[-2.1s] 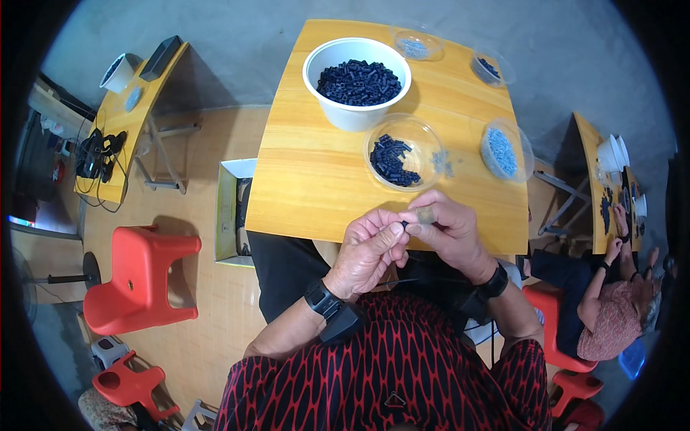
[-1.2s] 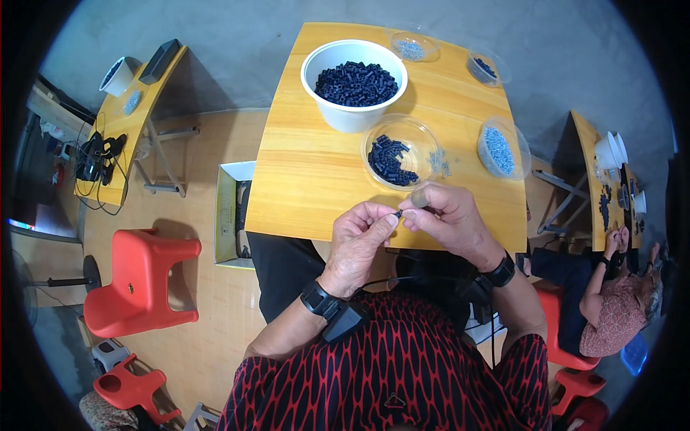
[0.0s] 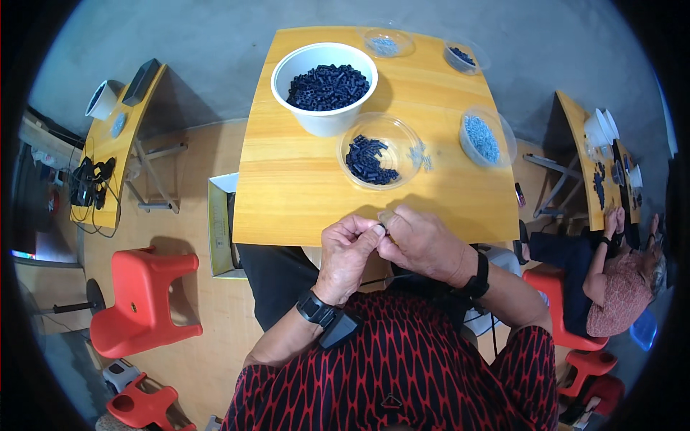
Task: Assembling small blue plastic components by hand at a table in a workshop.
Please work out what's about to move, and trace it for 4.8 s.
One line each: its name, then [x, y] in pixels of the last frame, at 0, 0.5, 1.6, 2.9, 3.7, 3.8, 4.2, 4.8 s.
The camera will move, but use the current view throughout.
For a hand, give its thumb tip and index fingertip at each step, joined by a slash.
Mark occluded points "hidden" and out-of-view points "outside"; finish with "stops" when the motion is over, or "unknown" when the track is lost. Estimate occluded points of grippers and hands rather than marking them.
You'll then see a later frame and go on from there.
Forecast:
dark blue plastic sleeve: hidden hidden [397, 189] [377, 215] [380, 219] stops
left hand: [378, 228]/[380, 228] [276, 194]/[272, 194] [334, 204]/[333, 193] [376, 217]/[376, 211] [379, 221]/[379, 215] stops
right hand: [384, 245]/[387, 227] [412, 171]/[413, 163] [403, 199]/[401, 187] [419, 200]/[416, 195] [389, 216]/[387, 213] [390, 217]/[387, 215] [390, 215]/[387, 213] [393, 222]/[391, 218]

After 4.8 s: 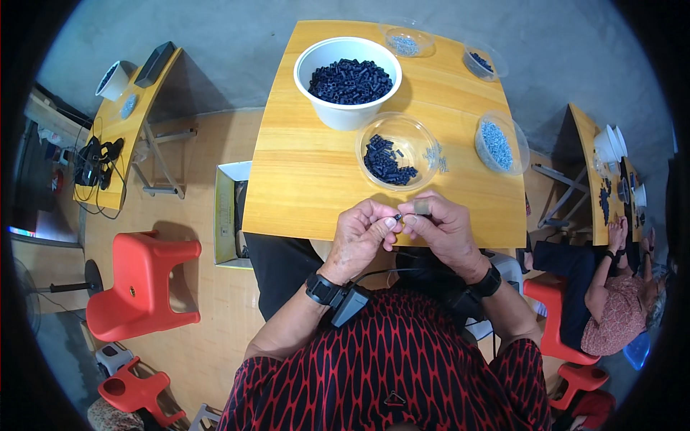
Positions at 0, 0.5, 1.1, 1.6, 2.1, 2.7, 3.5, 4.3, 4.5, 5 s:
left hand: [392, 217]/[394, 215] [391, 215]/[394, 214] [389, 208]/[392, 202] [388, 208]/[390, 204] [391, 213]/[393, 209] [392, 214]/[394, 211] [391, 213]/[393, 211] [395, 220]/[396, 222] [393, 220]/[395, 222] [279, 174]/[279, 176]
right hand: [407, 221]/[404, 217] [405, 224]/[405, 221] [405, 154]/[404, 148] [411, 207]/[406, 200] [408, 207]/[405, 199] [404, 209]/[402, 203] [399, 225]/[401, 201] [395, 237]/[400, 224] [395, 236]/[399, 224] [412, 171]/[410, 166]

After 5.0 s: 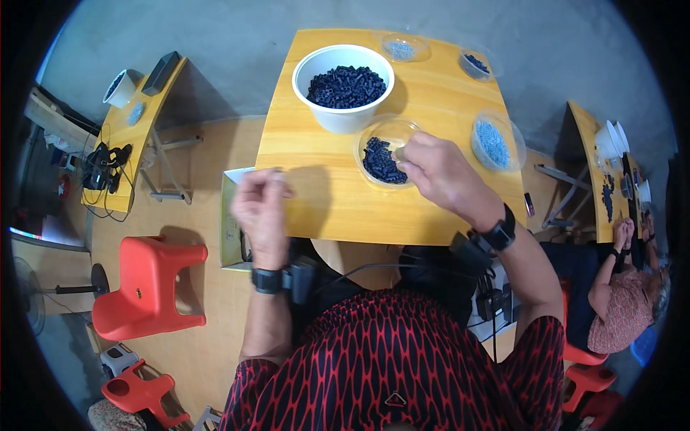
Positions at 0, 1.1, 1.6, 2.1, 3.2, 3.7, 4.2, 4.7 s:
dark blue plastic sleeve: hidden [396, 225] [397, 222] [394, 217] [392, 213] [390, 211] [392, 215] [395, 219]
left hand: [279, 178]/[279, 180] [398, 232]/[394, 216] [397, 226]/[395, 220] [393, 218]/[389, 215] [387, 214]/[388, 209] [386, 213]/[386, 208] [391, 219]/[386, 217] [392, 219]/[385, 218]
right hand: [405, 171]/[403, 166] [404, 228]/[403, 220] [442, 185]/[444, 187] [447, 174]/[454, 173] [447, 192]/[449, 190] [402, 212]/[397, 204] [401, 219]/[401, 213] [406, 223]/[402, 216]

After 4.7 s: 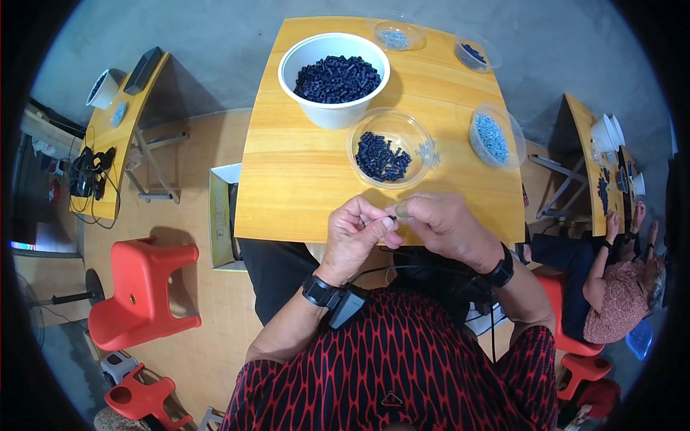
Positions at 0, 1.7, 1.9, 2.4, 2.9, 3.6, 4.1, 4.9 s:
dark blue plastic sleeve: [392, 219] [388, 215] [387, 210] [387, 208] [384, 205] [388, 209] [390, 211] [385, 213]
light blue plastic pin: [398, 219] hidden [391, 208] [390, 206] [387, 203] [392, 207] [393, 209] hidden
left hand: [389, 218]/[382, 218] [387, 216]/[381, 211] [388, 213]/[386, 205] [387, 211]/[386, 203] [384, 209]/[384, 201] [386, 213]/[386, 206] stops
right hand: [404, 223]/[400, 217] [401, 220]/[397, 215] [418, 163]/[414, 162] [396, 147]/[402, 148] [398, 162]/[403, 159] [402, 204]/[396, 197] [404, 204]/[396, 202] [394, 214]/[382, 204]

